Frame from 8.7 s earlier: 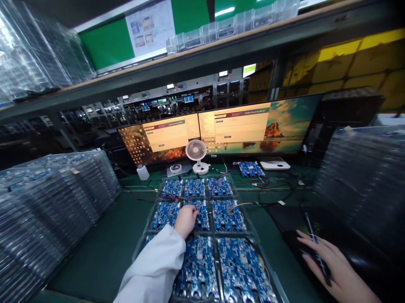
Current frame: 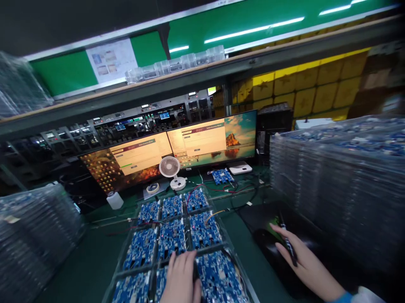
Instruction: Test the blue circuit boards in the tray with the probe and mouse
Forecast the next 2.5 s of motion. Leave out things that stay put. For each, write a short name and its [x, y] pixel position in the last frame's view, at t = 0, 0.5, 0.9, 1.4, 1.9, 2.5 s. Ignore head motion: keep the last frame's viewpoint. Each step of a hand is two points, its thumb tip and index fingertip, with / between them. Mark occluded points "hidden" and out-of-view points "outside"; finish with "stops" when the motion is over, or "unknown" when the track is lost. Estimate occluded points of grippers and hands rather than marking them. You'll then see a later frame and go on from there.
left hand: [195, 281]/[200, 251] [206, 233]/[206, 223] [205, 226]/[207, 225] [204, 227]/[206, 227] [190, 216]/[191, 212] [188, 214]/[193, 209]

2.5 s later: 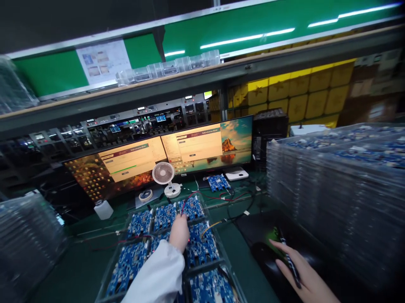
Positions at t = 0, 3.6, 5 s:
black pen: [289, 259] [304, 248] [308, 250]
red and black probe cable: [184, 207] [177, 224] [196, 214]
left hand: [182, 225]/[187, 219] [181, 300]/[188, 274] [202, 239]/[203, 239]
right hand: [277, 260]/[271, 243] [294, 250]/[287, 236] [296, 253]/[289, 237]

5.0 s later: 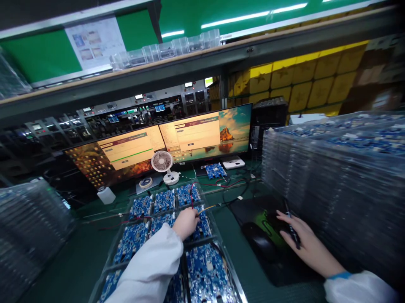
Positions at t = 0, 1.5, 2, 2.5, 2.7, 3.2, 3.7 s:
red and black probe cable: [192, 199] [198, 199] [195, 200] [194, 199] [194, 200] [196, 203] [183, 206]
left hand: [198, 219]/[199, 220] [197, 217]/[200, 218] [197, 217]/[200, 220] [197, 218]/[198, 221] [197, 219]/[197, 222] [198, 221]/[200, 223] [170, 215]/[174, 214]

